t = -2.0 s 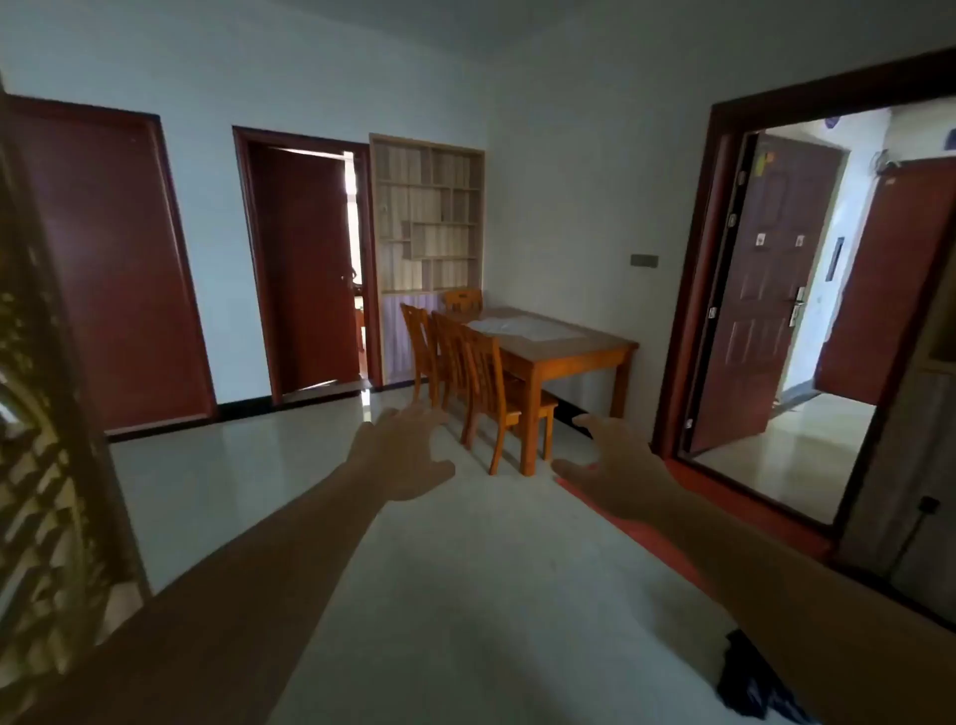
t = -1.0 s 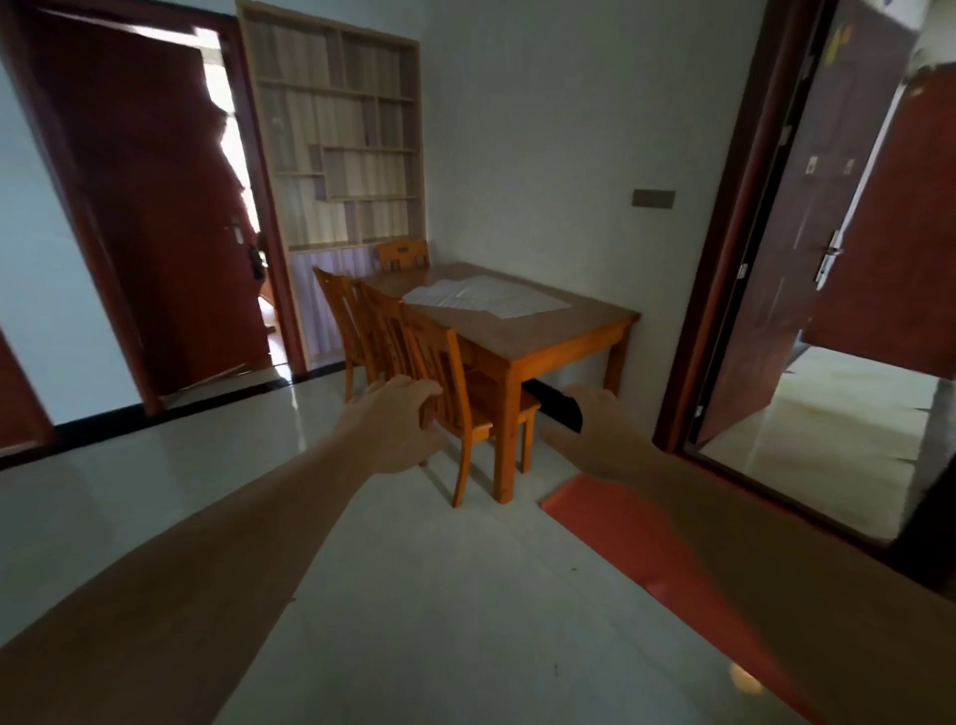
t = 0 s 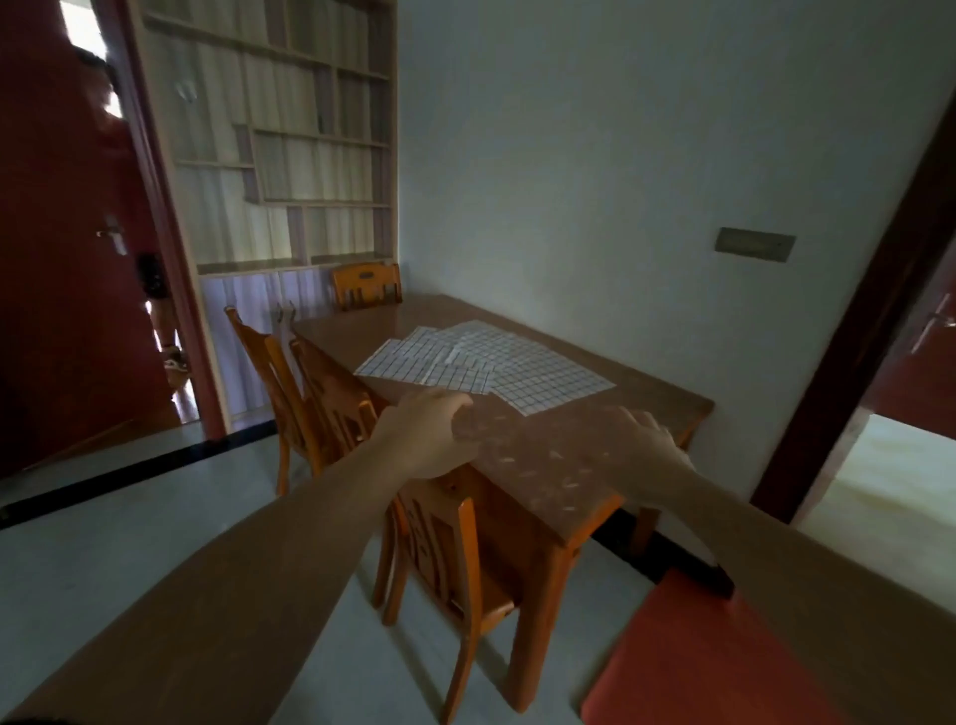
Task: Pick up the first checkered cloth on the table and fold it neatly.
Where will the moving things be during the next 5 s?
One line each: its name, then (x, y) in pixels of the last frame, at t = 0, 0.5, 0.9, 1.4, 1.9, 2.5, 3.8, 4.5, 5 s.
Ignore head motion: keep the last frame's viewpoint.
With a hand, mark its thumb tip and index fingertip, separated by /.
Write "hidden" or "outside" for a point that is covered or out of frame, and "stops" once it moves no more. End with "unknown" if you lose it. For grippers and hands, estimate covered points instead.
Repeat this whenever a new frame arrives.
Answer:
white checkered cloth: (430, 369) (430, 369) (430, 369) (430, 369) (430, 369) (422, 368) (465, 326) stops
left hand: (486, 441)/(471, 396) (422, 347)/(417, 338) (416, 325)/(420, 311) (412, 354)/(420, 347) (407, 375)/(410, 361) (413, 366)/(409, 374) (469, 300)/(458, 305) (458, 286)/(458, 299) (454, 285)/(459, 292)
right hand: (570, 455)/(594, 407) (469, 384)/(488, 386) (464, 330)/(484, 327) (438, 362)/(459, 360) (422, 373)/(448, 371) (437, 378)/(433, 384) (480, 317)/(485, 313) (492, 309)/(496, 318) (496, 295)/(500, 301)

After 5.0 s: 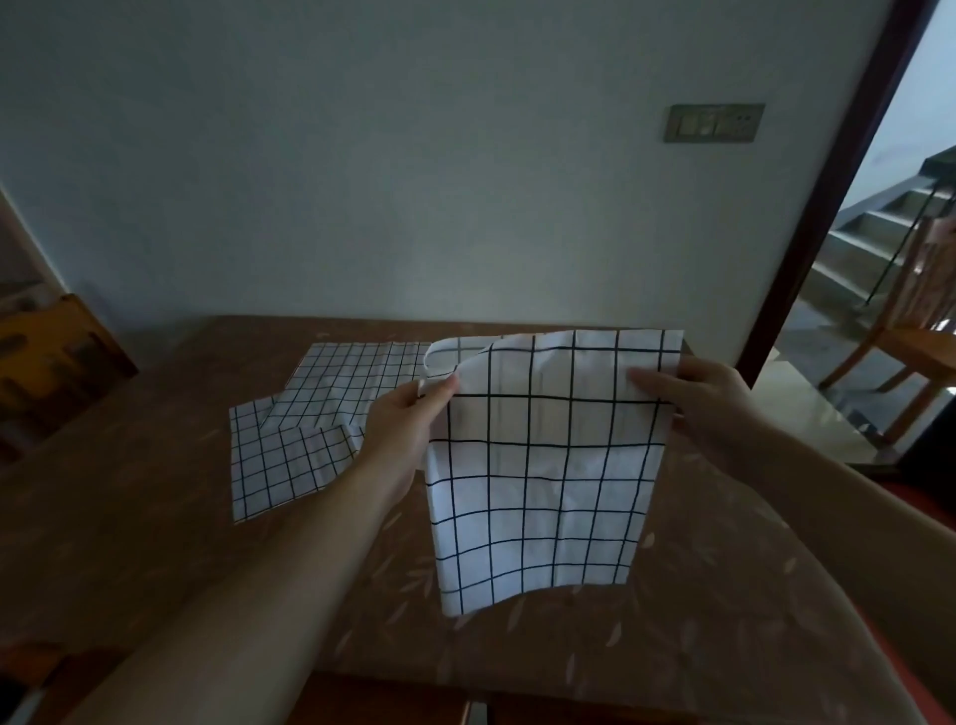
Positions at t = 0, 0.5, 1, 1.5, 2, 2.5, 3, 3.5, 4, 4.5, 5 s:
white checkered cloth: (545, 466) (537, 456) (533, 462) (533, 466) (533, 454) (488, 495) (482, 502) (520, 453) (532, 422) (529, 429) (554, 431)
left hand: (458, 373)/(467, 380) (440, 353)/(463, 379) (428, 346)/(439, 360) (424, 356)/(425, 354) (427, 350)/(426, 340) (495, 353)/(501, 351) (485, 354)/(497, 364) (446, 346)/(439, 384) (404, 349)/(426, 362) (399, 339)/(427, 342) (449, 386)/(455, 383)
right hand: (628, 368)/(623, 373) (629, 362)/(632, 374) (639, 366)/(637, 373) (641, 353)/(641, 363) (650, 345)/(647, 352) (489, 362)/(492, 367) (509, 357)/(511, 360) (596, 347)/(591, 348) (611, 319)/(607, 324) (642, 293)/(620, 312) (654, 289)/(632, 301)

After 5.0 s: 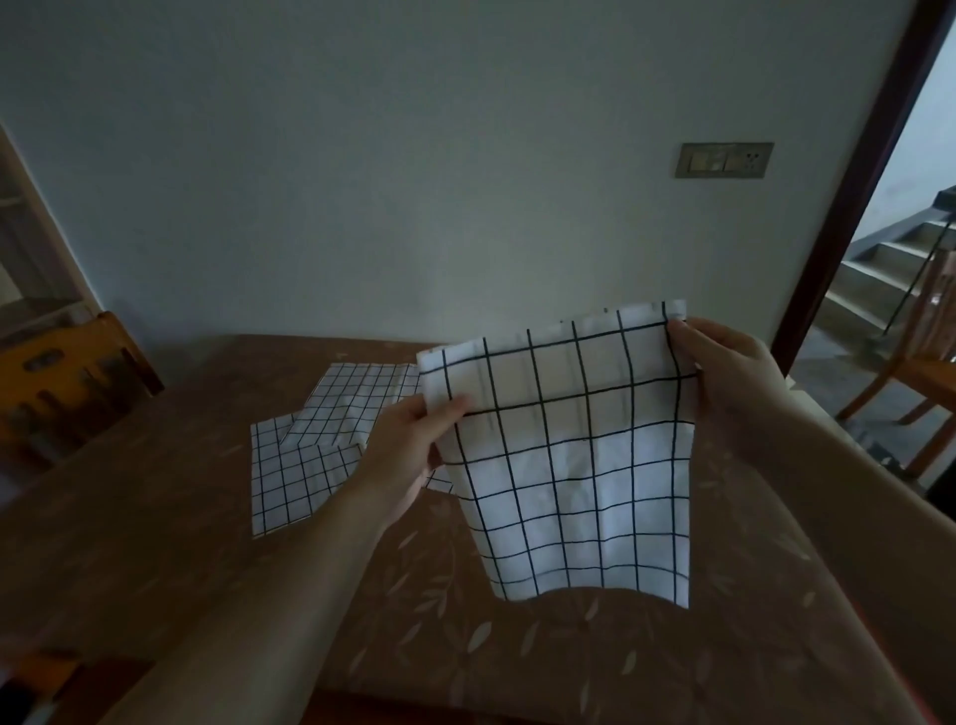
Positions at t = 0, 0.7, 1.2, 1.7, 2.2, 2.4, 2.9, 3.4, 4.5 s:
white checkered cloth: (572, 453) (567, 521) (542, 495) (522, 506) (522, 480) (534, 480) (553, 482) (499, 549) (510, 500)
left hand: (474, 407)/(478, 405) (467, 407)/(481, 416) (477, 444)/(444, 410) (453, 423)/(443, 375) (440, 438)/(440, 391) (440, 442)/(437, 400) (457, 429)/(453, 426) (506, 452)/(503, 442) (470, 411)/(463, 414)
right hand: (669, 320)/(647, 331) (624, 438)/(622, 440) (650, 445)/(641, 418) (640, 460)/(644, 400) (624, 418)/(626, 391) (632, 412)/(634, 386) (658, 415)/(644, 403) (516, 459)/(514, 471) (604, 408)/(602, 417)

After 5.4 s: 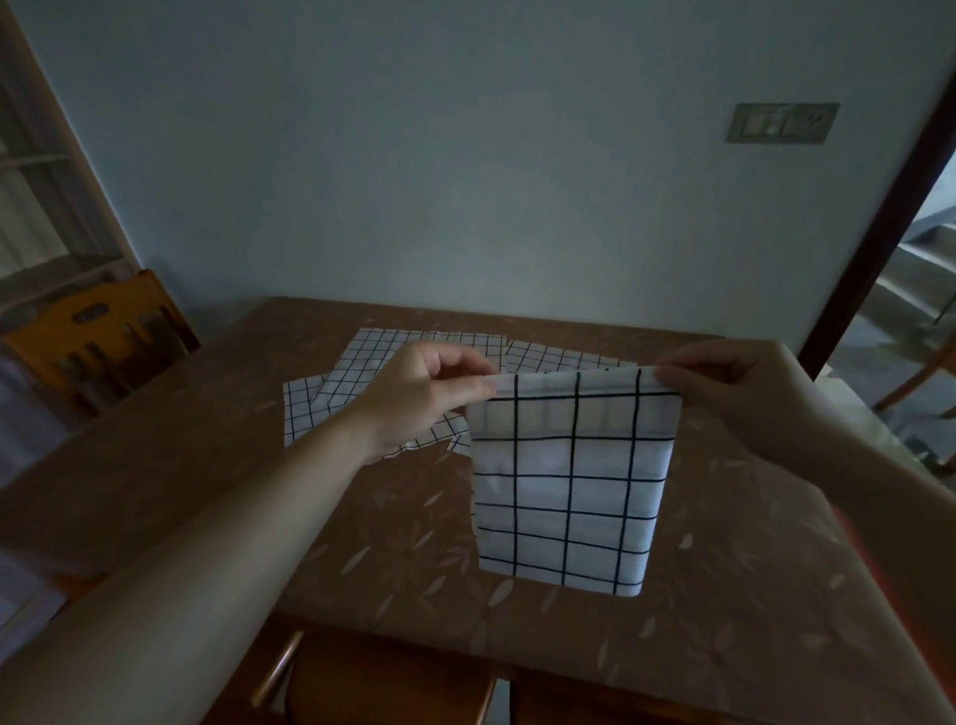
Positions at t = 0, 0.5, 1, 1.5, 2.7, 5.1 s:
white checkered cloth: (568, 478) (539, 445) (523, 419) (543, 425) (614, 490) (631, 580)
left hand: (502, 383)/(505, 382) (572, 328)/(566, 344) (524, 285)/(516, 300) (561, 286)/(562, 288) (543, 468)/(550, 463) (555, 515)/(574, 503)
right hand: (654, 368)/(649, 363) (612, 378)/(623, 404) (609, 470)/(627, 491) (591, 426)/(584, 432) (676, 440)/(660, 446) (594, 464)/(601, 498)

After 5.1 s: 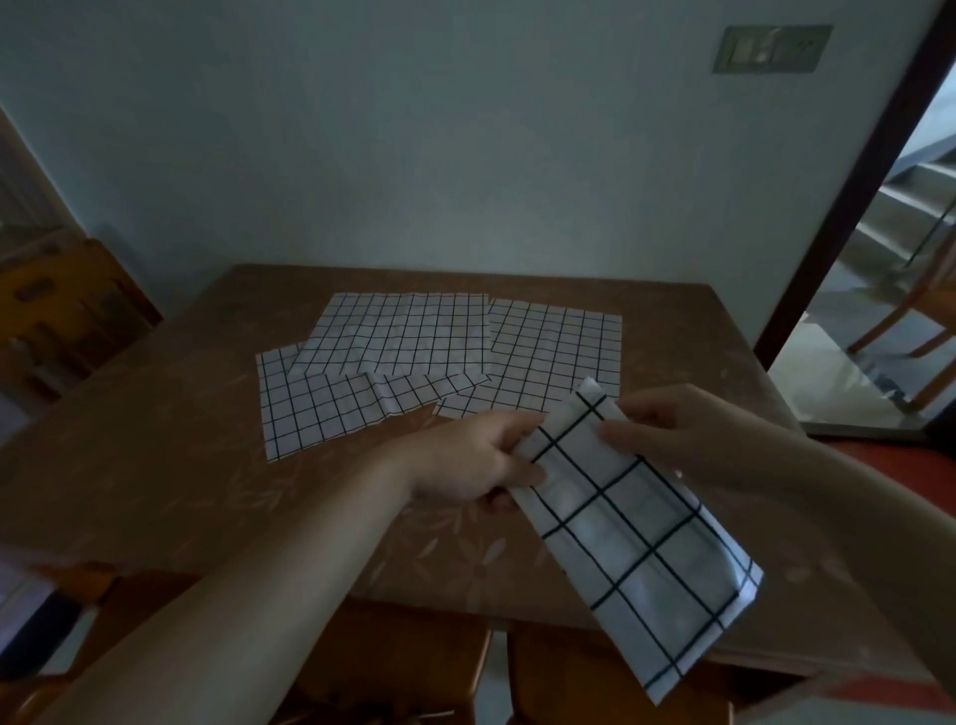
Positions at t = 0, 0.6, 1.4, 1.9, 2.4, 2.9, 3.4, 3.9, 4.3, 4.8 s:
white checkered cloth: (630, 535) (613, 443) (617, 409) (550, 376) (522, 357) (537, 355) (545, 370) (603, 423) (583, 427) (583, 459)
left hand: (549, 473)/(568, 459) (561, 364)/(565, 403) (590, 424)/(583, 446) (520, 390)/(513, 434) (503, 378)/(510, 416) (522, 375)/(519, 415) (534, 379)/(525, 423) (586, 428)/(569, 457) (535, 386)/(548, 395) (522, 411)/(546, 409)
right hand: (589, 418)/(597, 453) (643, 330)/(639, 388) (652, 334)/(655, 381) (598, 491)/(582, 449) (596, 426)/(584, 437) (607, 431)/(597, 384) (640, 402)/(616, 394) (628, 370)/(604, 395) (625, 415)/(614, 417) (658, 426)/(632, 449)

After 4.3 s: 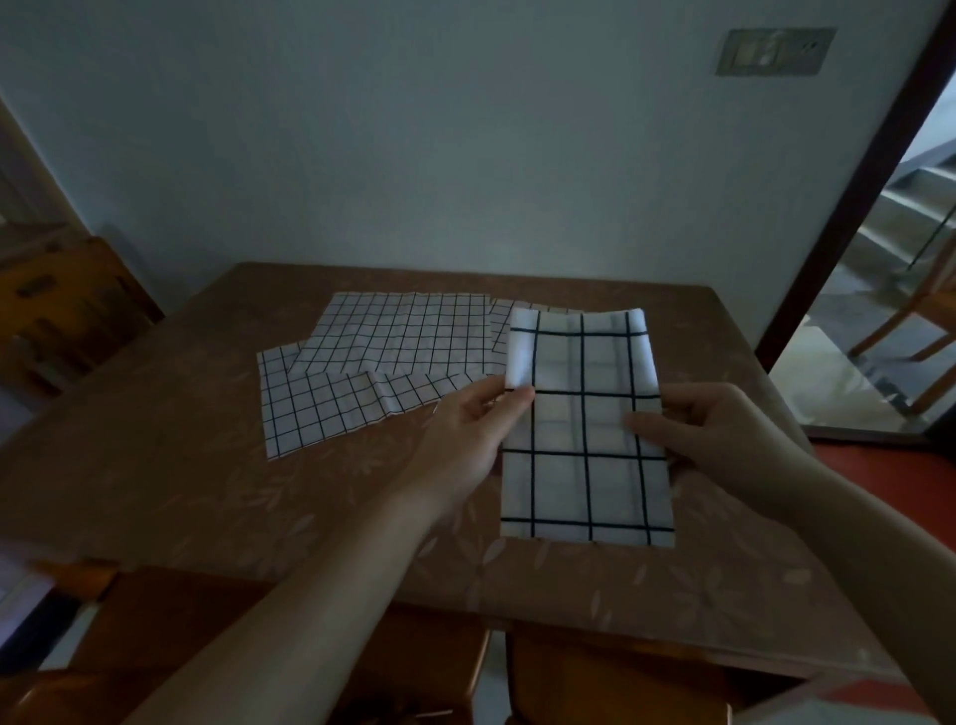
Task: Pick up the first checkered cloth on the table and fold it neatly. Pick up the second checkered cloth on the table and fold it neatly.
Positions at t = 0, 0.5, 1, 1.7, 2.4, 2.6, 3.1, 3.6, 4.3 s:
white checkered cloth: (584, 426) (583, 459) (591, 462) (596, 456) (681, 490) (679, 433) (693, 458) (662, 557) (680, 567)
left hand: (536, 385)/(549, 394) (523, 410)/(547, 408) (556, 444)/(556, 414) (549, 409)/(540, 460) (652, 475)/(647, 474) (643, 450)/(634, 442) (667, 495)/(665, 488) (641, 594)/(645, 576) (646, 572)/(624, 547)
right hand: (626, 414)/(615, 416) (659, 426)/(633, 448) (657, 439)/(627, 428) (631, 459)/(614, 469) (729, 476)/(723, 491) (710, 477)/(674, 465) (733, 494)/(727, 482) (704, 578)/(691, 583) (720, 567)/(713, 563)

